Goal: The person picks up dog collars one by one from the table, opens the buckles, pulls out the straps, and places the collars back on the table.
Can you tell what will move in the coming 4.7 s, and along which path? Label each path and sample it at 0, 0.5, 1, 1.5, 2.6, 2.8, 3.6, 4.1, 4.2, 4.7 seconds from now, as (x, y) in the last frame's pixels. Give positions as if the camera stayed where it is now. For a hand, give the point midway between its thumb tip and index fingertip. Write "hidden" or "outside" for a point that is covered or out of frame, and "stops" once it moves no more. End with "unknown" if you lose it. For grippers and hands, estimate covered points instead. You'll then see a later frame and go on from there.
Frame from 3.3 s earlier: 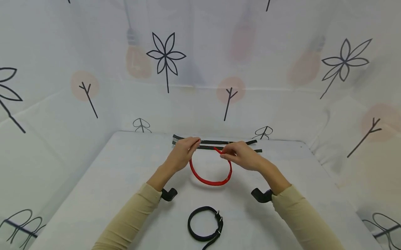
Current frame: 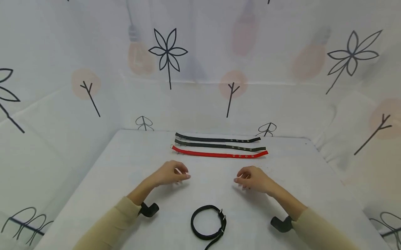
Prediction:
black dog collar: (209, 224) (209, 224) (211, 219) (214, 182) (217, 159) (218, 157) (217, 152) (215, 151) (216, 151) (216, 155)
left hand: (195, 176) (208, 203) (210, 207) (211, 175) (221, 173) (222, 173) (210, 154) (210, 153) (210, 154) (215, 156)
right hand: (241, 180) (227, 212) (226, 209) (229, 183) (231, 158) (230, 161) (234, 156) (234, 149) (233, 147) (230, 149)

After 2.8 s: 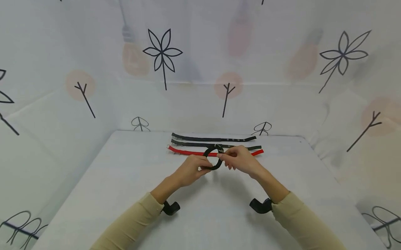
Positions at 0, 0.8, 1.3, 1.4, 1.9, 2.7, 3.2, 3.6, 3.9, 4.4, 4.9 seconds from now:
black dog collar: (214, 157) (213, 151) (211, 150) (211, 150) (212, 155) (206, 159) (202, 154) (201, 152) (200, 152) (208, 151) (208, 154)
left hand: (218, 172) (206, 154) (206, 153) (206, 153) (211, 156) (217, 151) (212, 147) (209, 145) (207, 145) (209, 148) (216, 150)
right hand: (226, 160) (229, 155) (229, 148) (228, 146) (225, 149) (220, 153) (220, 146) (224, 142) (226, 142) (229, 140) (225, 141)

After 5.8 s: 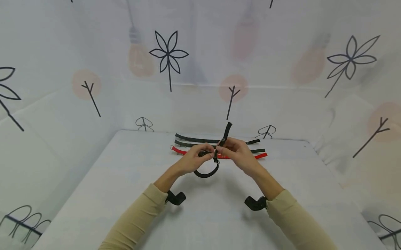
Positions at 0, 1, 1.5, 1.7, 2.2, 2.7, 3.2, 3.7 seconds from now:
left hand: (221, 155) (223, 152) (217, 150) (215, 148) (209, 146) (214, 148) stops

